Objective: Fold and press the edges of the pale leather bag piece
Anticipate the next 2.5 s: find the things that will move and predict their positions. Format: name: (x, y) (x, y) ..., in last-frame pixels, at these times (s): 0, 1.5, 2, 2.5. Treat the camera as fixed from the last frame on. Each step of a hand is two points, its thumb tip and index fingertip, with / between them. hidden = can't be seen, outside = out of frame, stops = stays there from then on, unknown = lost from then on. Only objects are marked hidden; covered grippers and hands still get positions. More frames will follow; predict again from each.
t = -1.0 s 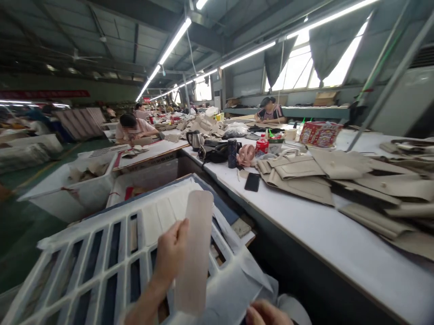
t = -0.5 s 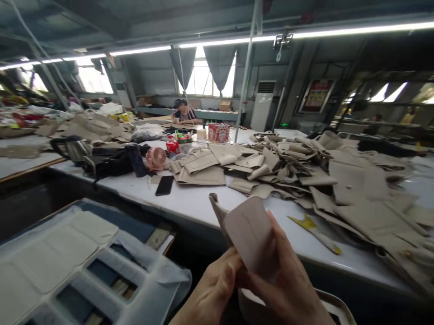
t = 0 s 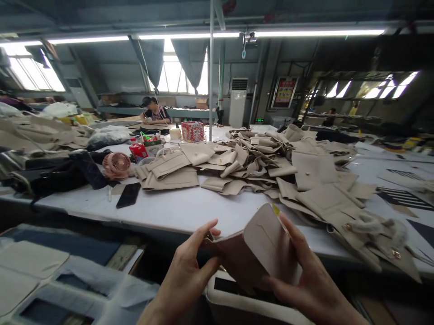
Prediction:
pale rounded leather panel: (254, 253) (238, 286) stops
beige leather bag body: (244, 307) (213, 302) (219, 274) (224, 269)
right hand: (269, 269)/(282, 217) (251, 313)/(235, 267) (243, 298)/(238, 276) (243, 305)/(237, 283)

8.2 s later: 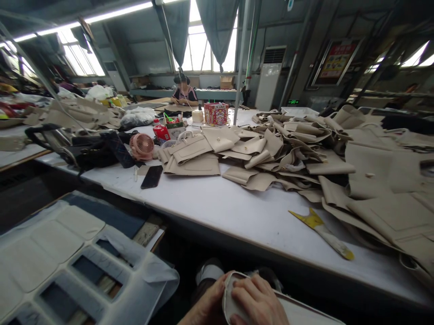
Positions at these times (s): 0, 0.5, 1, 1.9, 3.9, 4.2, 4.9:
pale rounded leather panel: (278, 311) (282, 311) (283, 309) outside (302, 315) (307, 316) outside
beige leather bag body: (271, 296) (279, 295) (278, 294) (291, 302) (297, 299) (305, 299) (301, 307)
right hand: (233, 316)/(233, 300) (232, 320)/(231, 291) unknown

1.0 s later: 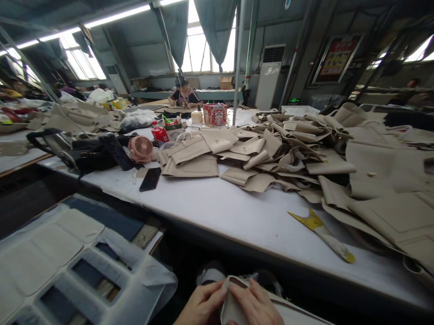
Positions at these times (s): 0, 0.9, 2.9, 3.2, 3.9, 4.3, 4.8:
pale rounded leather panel: (279, 316) outside (301, 321) (306, 322) outside outside outside
beige leather bag body: (275, 300) (289, 308) (296, 304) (304, 305) (299, 313) (286, 301) (286, 301)
left hand: (228, 291)/(240, 284) (231, 291)/(235, 273) unknown

